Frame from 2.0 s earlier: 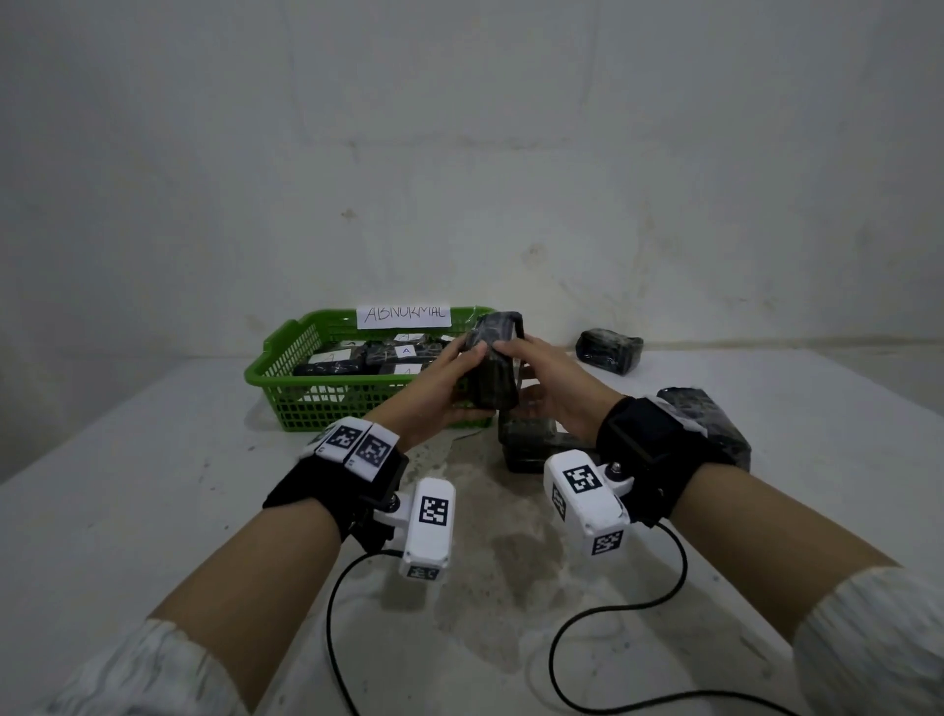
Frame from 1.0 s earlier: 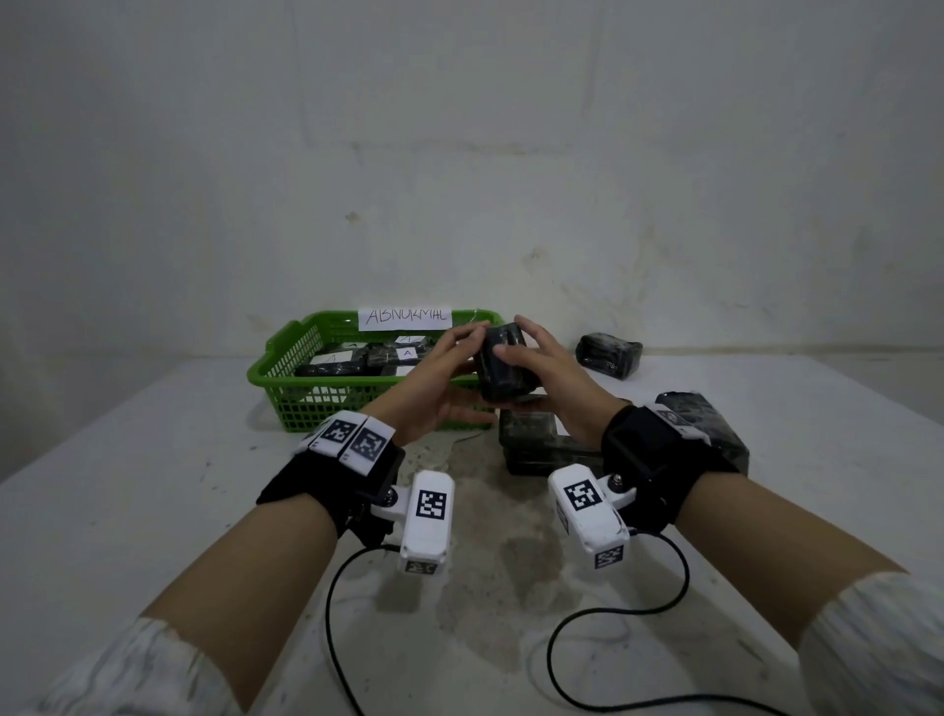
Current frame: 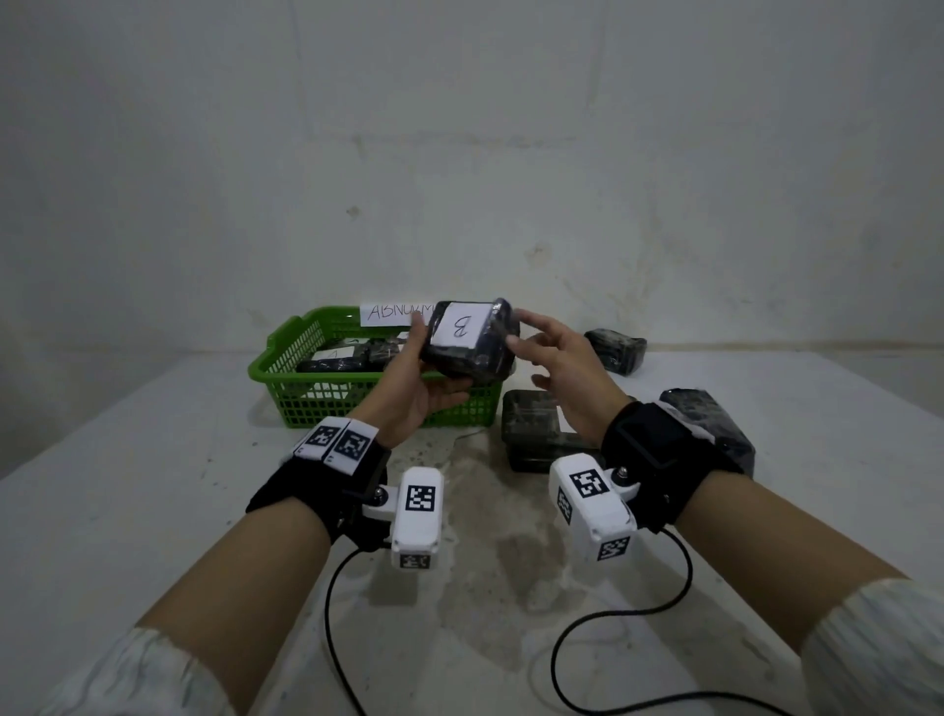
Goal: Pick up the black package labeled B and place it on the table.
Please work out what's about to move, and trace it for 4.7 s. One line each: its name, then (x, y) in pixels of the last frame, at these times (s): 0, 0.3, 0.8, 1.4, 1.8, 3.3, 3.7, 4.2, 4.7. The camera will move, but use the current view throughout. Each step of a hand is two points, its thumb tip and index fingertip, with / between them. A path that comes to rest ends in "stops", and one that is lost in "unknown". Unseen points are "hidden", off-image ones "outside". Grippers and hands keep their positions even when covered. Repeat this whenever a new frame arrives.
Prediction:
small black package labeled B: (470, 338) (484, 347) (482, 358) (479, 345) (497, 385) hidden (338, 436) (338, 436) hidden
large flat black package labeled B: (549, 431) (549, 431) (549, 431) (549, 431) (549, 431) (549, 431) (576, 433) (609, 418) (543, 384)
left hand: (424, 316)/(467, 335) (472, 336)/(461, 320) (484, 341)/(468, 320) (475, 329)/(473, 333) (491, 377)/(468, 344) (452, 370)/(441, 364) (536, 388)/(501, 362) (528, 375)/(507, 370) (514, 317)/(508, 305)
right hand: (509, 340)/(510, 313) (499, 334)/(479, 323) (496, 335)/(475, 333) (484, 349)/(493, 332) (504, 313)/(487, 361) (467, 393)/(466, 394) (560, 422)/(580, 381) (579, 396)/(615, 402) (557, 313)/(527, 327)

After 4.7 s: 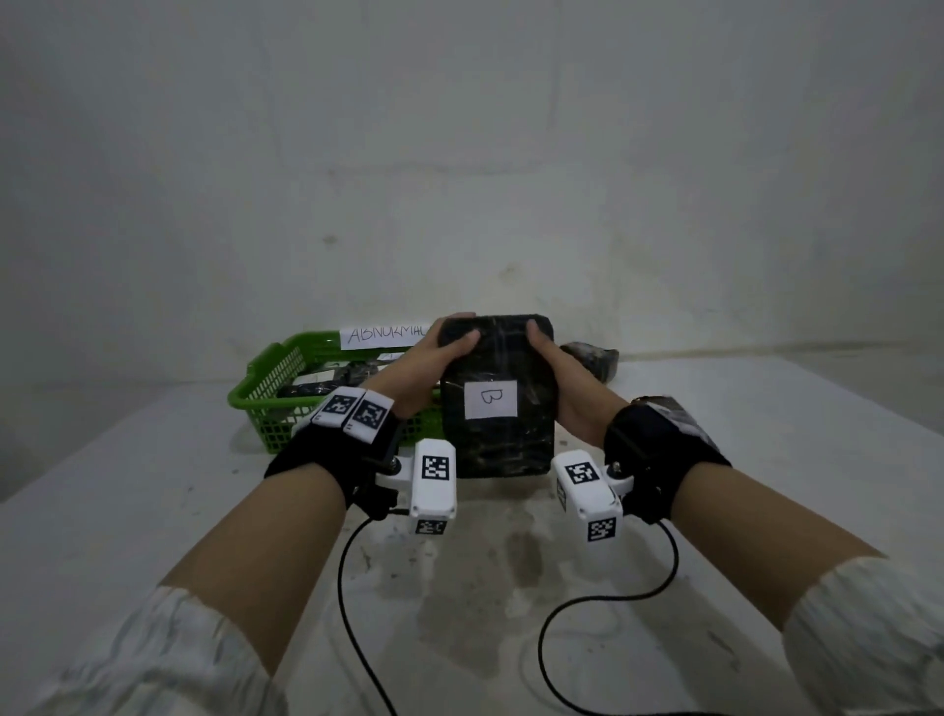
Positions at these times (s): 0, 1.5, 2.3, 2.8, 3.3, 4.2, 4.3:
large flat black package labeled B: (497, 396) (468, 367) (471, 339) (453, 339) (463, 356) (466, 379) (471, 379)
left hand: (481, 335)/(477, 323) (459, 363)/(435, 329) (458, 384)/(437, 341) (447, 378)/(440, 352) (469, 374)/(436, 312) (454, 330)/(453, 317) (458, 318)/(467, 316)
right hand: (521, 329)/(496, 344) (475, 354)/(476, 342) (474, 381)/(480, 347) (482, 391)/(486, 341) (489, 338)/(503, 335) (484, 312)/(492, 311) (490, 317)/(502, 309)

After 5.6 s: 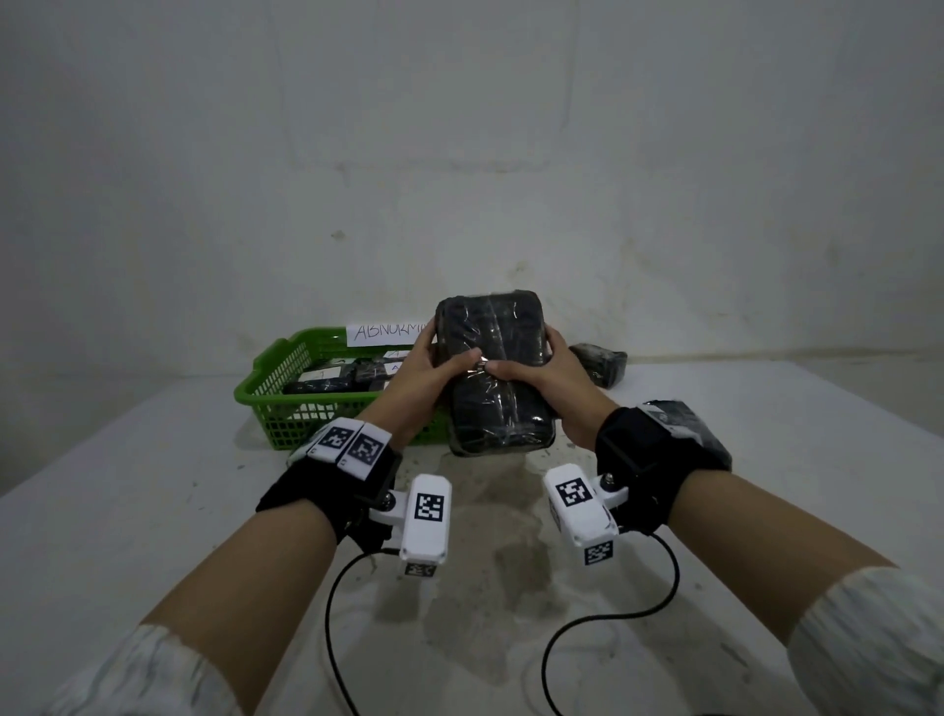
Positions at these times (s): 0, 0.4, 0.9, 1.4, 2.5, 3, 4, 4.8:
large flat black package labeled B: (494, 372) (497, 376) (484, 353) (485, 338) (488, 361) (494, 364) (524, 384) (519, 367)
left hand: (480, 355)/(462, 318) (479, 368)/(455, 326) (475, 379)/(447, 335) (486, 351)/(451, 322) (498, 329)/(465, 322) (505, 334)/(464, 331) (501, 341)/(485, 294) (505, 350)/(491, 311)
right hand: (485, 366)/(517, 321) (493, 385)/(527, 331) (486, 404)/(509, 344) (488, 377)/(509, 316) (503, 347)/(486, 332) (514, 328)/(495, 332) (505, 337)/(533, 310) (507, 363)/(523, 322)

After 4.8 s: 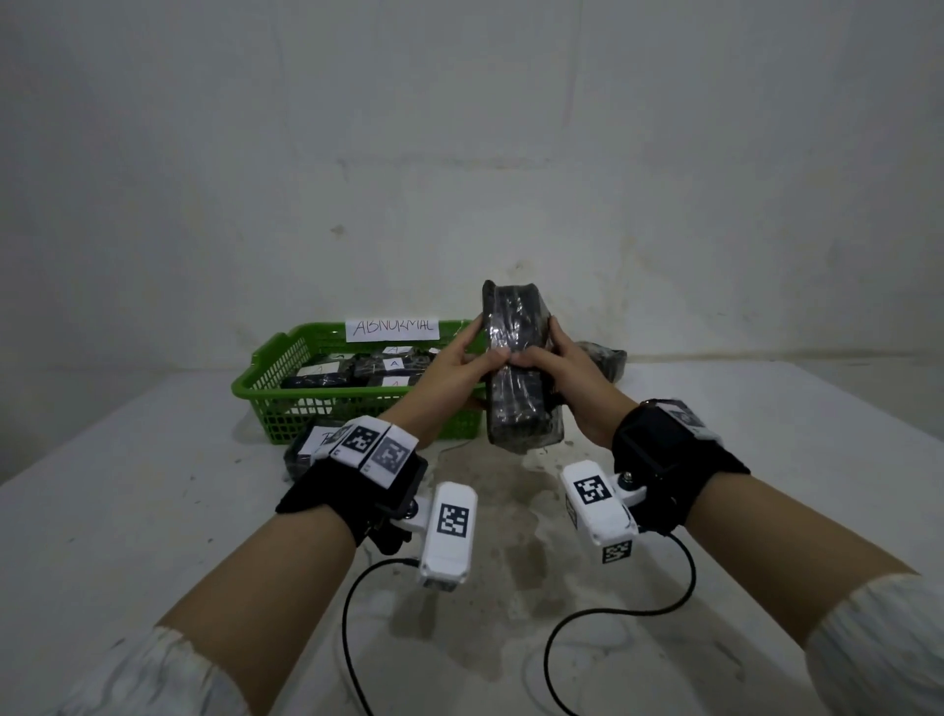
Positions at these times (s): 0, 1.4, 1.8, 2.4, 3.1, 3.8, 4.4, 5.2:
large flat black package labeled B: (519, 365) (511, 356) (509, 354) (494, 337) (501, 326) (499, 343) (494, 342) (523, 382)
left hand: (505, 347)/(492, 309) (481, 340)/(492, 320) unknown
right hand: (507, 361)/(524, 320) (504, 334)/(531, 307) (499, 345)/(522, 317) (503, 355)/(519, 318) (523, 322)/(512, 324) (495, 345)/(489, 331) (495, 384)/(507, 309) (521, 348)/(530, 303)

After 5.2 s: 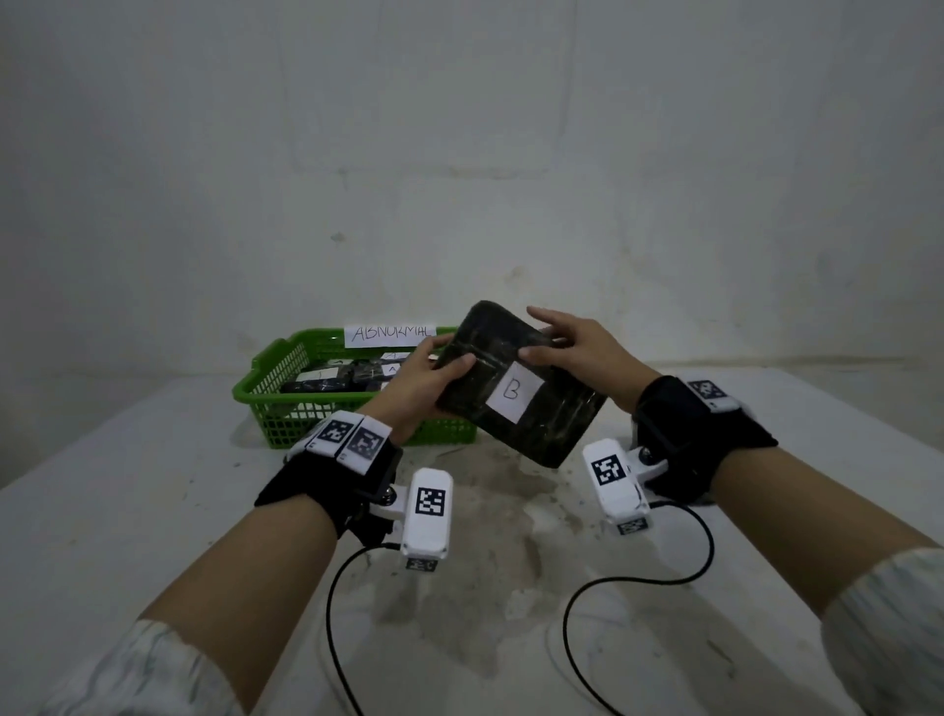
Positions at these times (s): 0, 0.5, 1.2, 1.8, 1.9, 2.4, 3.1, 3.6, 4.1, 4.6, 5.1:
large flat black package labeled B: (519, 385) (484, 423) (435, 455) (440, 466) stops
narrow black package labeled B: hidden hidden (675, 446) (668, 428) (667, 425) (540, 361) (476, 371) (481, 366) (479, 376) (471, 387) (469, 380)
left hand: (474, 359)/(466, 342) (436, 399)/(421, 416) (412, 418)/(386, 415) (528, 424)/(489, 383) (529, 422)/(490, 382) (509, 343)/(495, 338) (462, 335)/(453, 323) (465, 339)/(456, 321) (469, 368)/(456, 327) (460, 393)/(450, 342) (451, 396)/(435, 330)
right hand: (518, 353)/(526, 310) (520, 423)/(539, 424) (480, 439)/(495, 444) (618, 441)/(649, 403) (628, 438)/(654, 414) (544, 337)/(535, 329) (487, 324)/(480, 322) (477, 340)/(491, 316) (478, 370)/(471, 356) (467, 407)/(467, 364) (492, 357)/(492, 334)

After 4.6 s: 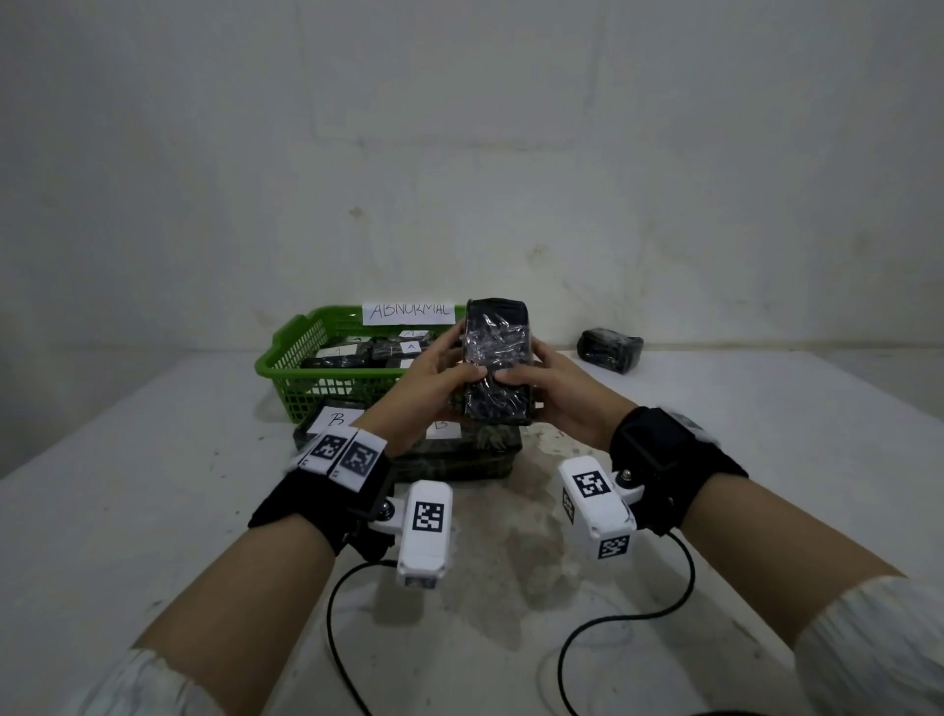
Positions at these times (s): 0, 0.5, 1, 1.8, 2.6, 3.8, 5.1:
narrow black package labeled B: (497, 362) (496, 354) (489, 369) (508, 363) (510, 340) (518, 365) (507, 342)
left hand: (483, 369)/(473, 318) (473, 372)/(458, 305) (493, 328)/(479, 334) (498, 325)/(517, 329) (500, 333)/(504, 310) (500, 310)/(478, 313) (497, 346)/(468, 308)
right hand: (490, 383)/(489, 340) (517, 333)/(515, 310) (524, 342)/(520, 321) (518, 299)/(517, 296) (502, 321)/(539, 301) (528, 306)/(541, 317) (503, 365)/(499, 309)

